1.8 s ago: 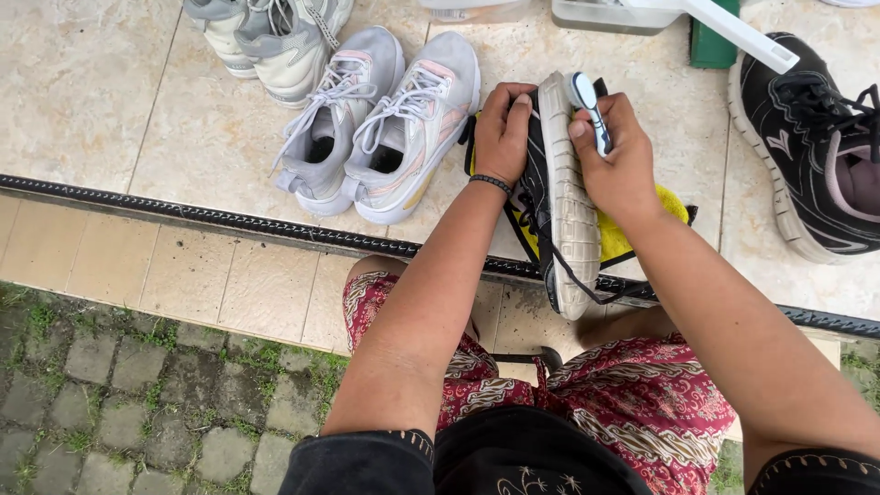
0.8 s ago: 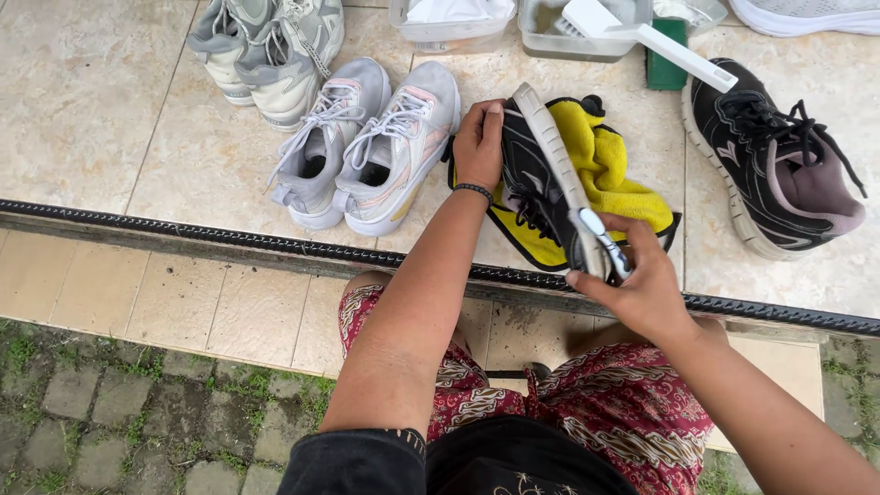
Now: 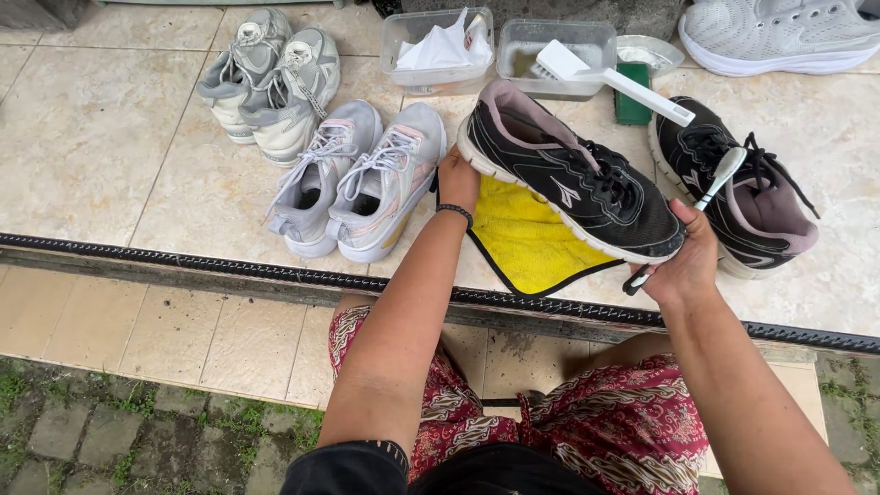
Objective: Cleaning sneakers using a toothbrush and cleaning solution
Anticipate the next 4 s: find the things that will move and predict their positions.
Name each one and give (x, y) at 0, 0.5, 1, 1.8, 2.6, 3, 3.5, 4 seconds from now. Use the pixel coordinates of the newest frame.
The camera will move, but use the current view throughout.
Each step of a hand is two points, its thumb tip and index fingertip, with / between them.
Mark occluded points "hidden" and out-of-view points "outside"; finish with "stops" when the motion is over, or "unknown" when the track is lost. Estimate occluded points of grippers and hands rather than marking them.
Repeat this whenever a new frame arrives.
black sneaker with pink lining: (571, 179) (545, 164) (567, 109) (605, 129) (609, 142) (630, 147) (610, 93) (581, 188)
white and dark blue toothbrush: (692, 213) (656, 218) (669, 179) (635, 189) (699, 147) (729, 126) (723, 148) (644, 142)
left hand: (472, 152)/(483, 149) (456, 116)/(475, 94) (585, 146)/(518, 71) (613, 170)/(558, 99) (624, 184)/(576, 107) (629, 191)/(592, 113) (648, 146)/(562, 58) (543, 83)/(529, 108)
right hand: (672, 206)/(651, 211) (644, 199)/(634, 214) (676, 188)/(667, 167) (642, 221)/(636, 169) (721, 185)/(703, 131) (755, 151)/(730, 113) (726, 182)/(729, 117) (647, 182)/(651, 127)

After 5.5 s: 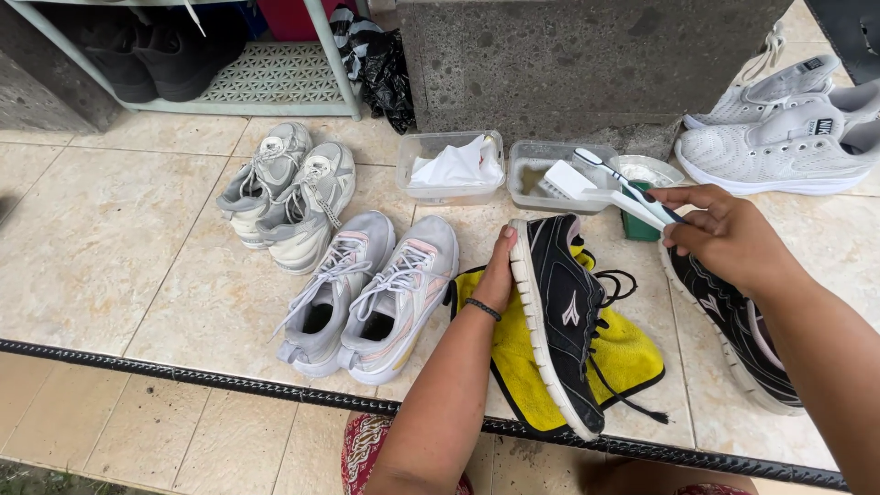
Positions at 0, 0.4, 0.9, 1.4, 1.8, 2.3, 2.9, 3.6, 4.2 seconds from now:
white and dark blue toothbrush: (638, 193) (628, 228) (630, 189) (641, 227) (637, 231) (659, 229) (632, 244) (624, 251) (630, 232)
right hand: (668, 230)/(652, 197) (662, 243)/(663, 220) (676, 216)/(678, 201) (675, 236)/(687, 226) (668, 228)/(675, 226) (694, 229)/(697, 232) (666, 238)/(667, 235) (658, 241)/(655, 238) (665, 233)/(662, 227)

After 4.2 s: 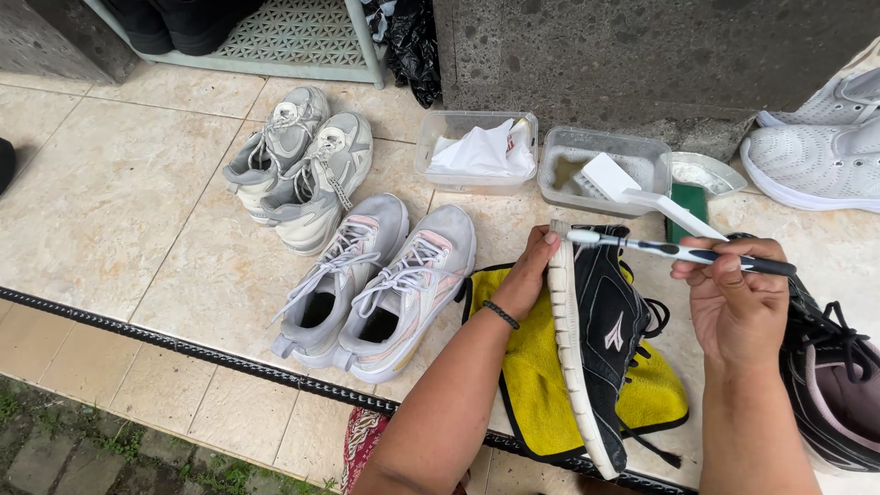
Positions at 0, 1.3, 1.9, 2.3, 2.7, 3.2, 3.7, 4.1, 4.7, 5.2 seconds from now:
black sneaker with pink lining: (595, 344) (595, 344) (595, 341) (596, 341) (592, 338) (581, 335) (576, 334) (576, 335) (574, 330) (569, 321)
white and dark blue toothbrush: (681, 252) (680, 295) (688, 286) (689, 270) (685, 278) (679, 295) (691, 289) (698, 243) (687, 256) (681, 253)
left hand: (551, 234)/(564, 239) (563, 251)/(557, 234) (559, 245)/(559, 234) (559, 245)/(559, 234) (555, 242)/(557, 236) (546, 243)/(555, 231) (538, 240)/(549, 234) (539, 240)/(553, 235) (534, 234)/(551, 221) (530, 226)/(554, 230)
right hand: (724, 260)/(721, 252) (722, 274)/(720, 272) (734, 266)/(730, 266) (734, 262)/(733, 259) (730, 262)/(726, 261) (720, 272)/(714, 270) (731, 261)/(728, 261) (752, 247)/(752, 249) (738, 244)/(735, 248) (736, 245)/(733, 247)

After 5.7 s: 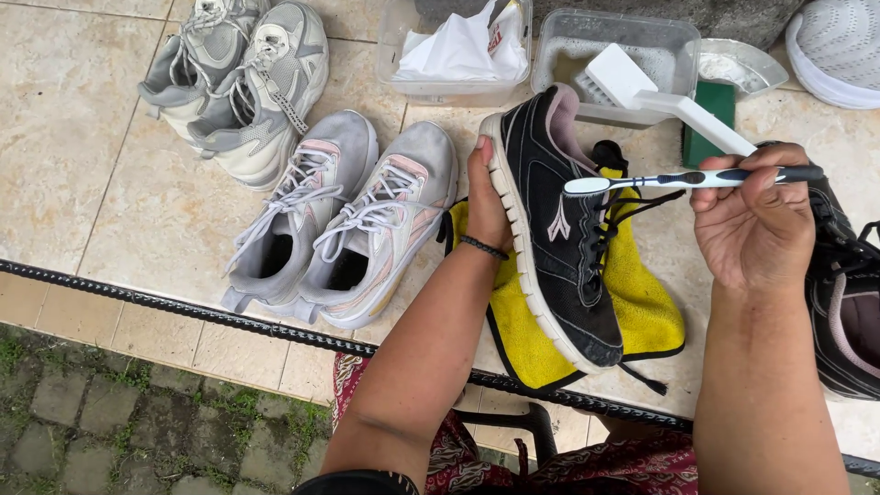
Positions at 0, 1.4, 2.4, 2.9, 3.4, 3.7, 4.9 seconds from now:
black sneaker with pink lining: (557, 227) (567, 213) (564, 224) (575, 234) (575, 235) (574, 236) (548, 218)
white and dark blue toothbrush: (692, 179) (702, 222) (693, 194) (684, 234) (690, 185) (698, 167) (685, 203)
left hand: (483, 140)/(517, 136) (514, 138)/(492, 102) (506, 139)/(520, 115) (527, 139)/(524, 101) (527, 142)/(526, 101) (528, 144)/(528, 101) (488, 133)/(515, 126)
right hand: (759, 167)/(758, 164) (748, 192)/(740, 190) (754, 190)/(753, 176) (732, 209)/(723, 202) (741, 187)/(746, 177) (753, 169)/(754, 170) (738, 183)/(733, 179)

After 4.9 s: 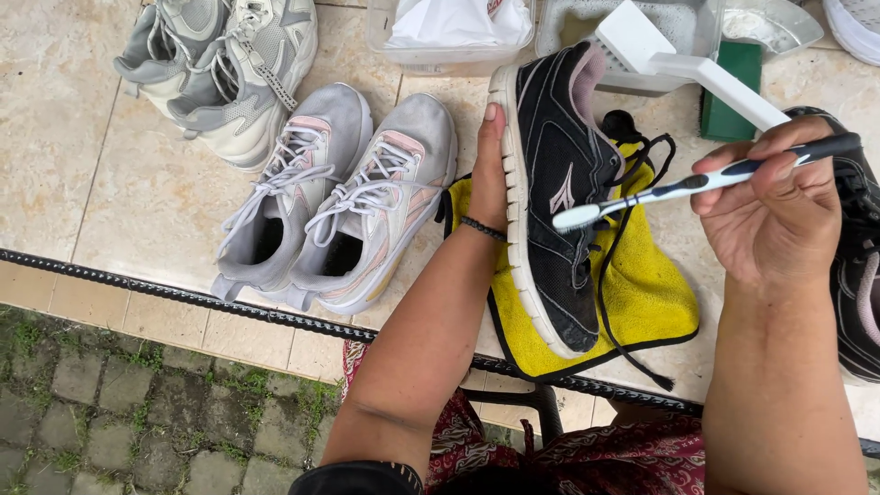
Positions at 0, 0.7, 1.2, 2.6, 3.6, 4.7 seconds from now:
black sneaker with pink lining: (554, 199) (539, 176) (540, 178) (531, 190) (524, 192) (534, 186)
white and dark blue toothbrush: (705, 182) (668, 174) (701, 199) (684, 166) (656, 181) (649, 236)
left hand: (489, 107)/(519, 99) (457, 113)/(481, 92) (461, 118)/(484, 98) (469, 118)/(494, 110) (421, 177)/(448, 166) (464, 107)/(503, 89)
right hand: (767, 158)/(762, 154) (730, 162)/(726, 162) (771, 166)/(755, 167) (726, 138)/(739, 149) (696, 149)/(710, 152) (691, 202)/(683, 196)

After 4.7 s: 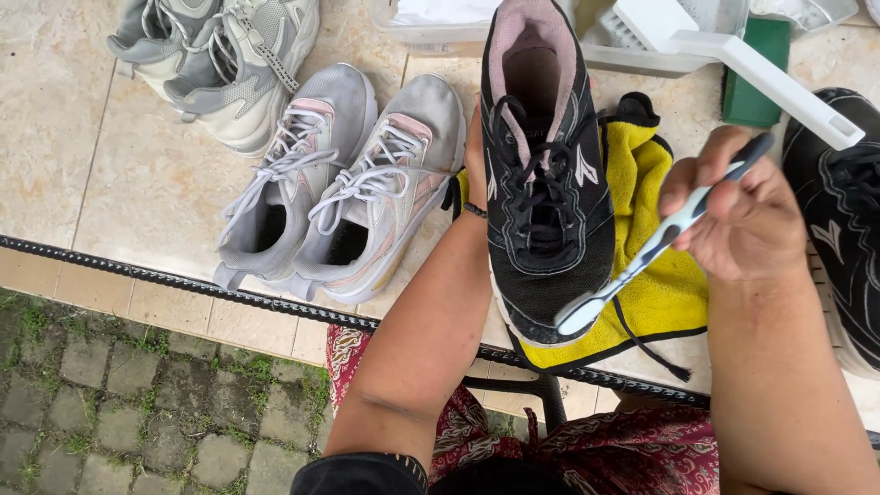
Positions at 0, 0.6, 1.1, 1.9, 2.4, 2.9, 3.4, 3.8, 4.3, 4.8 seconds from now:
black sneaker with pink lining: (545, 176) (570, 181) (585, 195) (577, 200) (584, 196) (596, 200) (593, 214) (598, 218) stops
white and dark blue toothbrush: (670, 232) (758, 168) (759, 163) (733, 158) (709, 163) (681, 155) (643, 135) (689, 105) (667, 126) (668, 128)
left hand: (473, 93)/(514, 74) (503, 100)/(531, 88) (557, 112)/(568, 72) (562, 168)/(556, 163) (600, 156)/(612, 135) (563, 147)/(606, 128) (578, 167)/(612, 125) (601, 160)/(613, 120) stops
right hand: (716, 197)/(708, 190) (829, 117)/(826, 124) (856, 145)/(851, 132) (782, 136)/(789, 127) (710, 153)/(723, 137) (691, 133)/(714, 109) (631, 130)/(641, 87) (701, 71)/(737, 42) (662, 103)/(757, 48) (675, 108)/(692, 88)

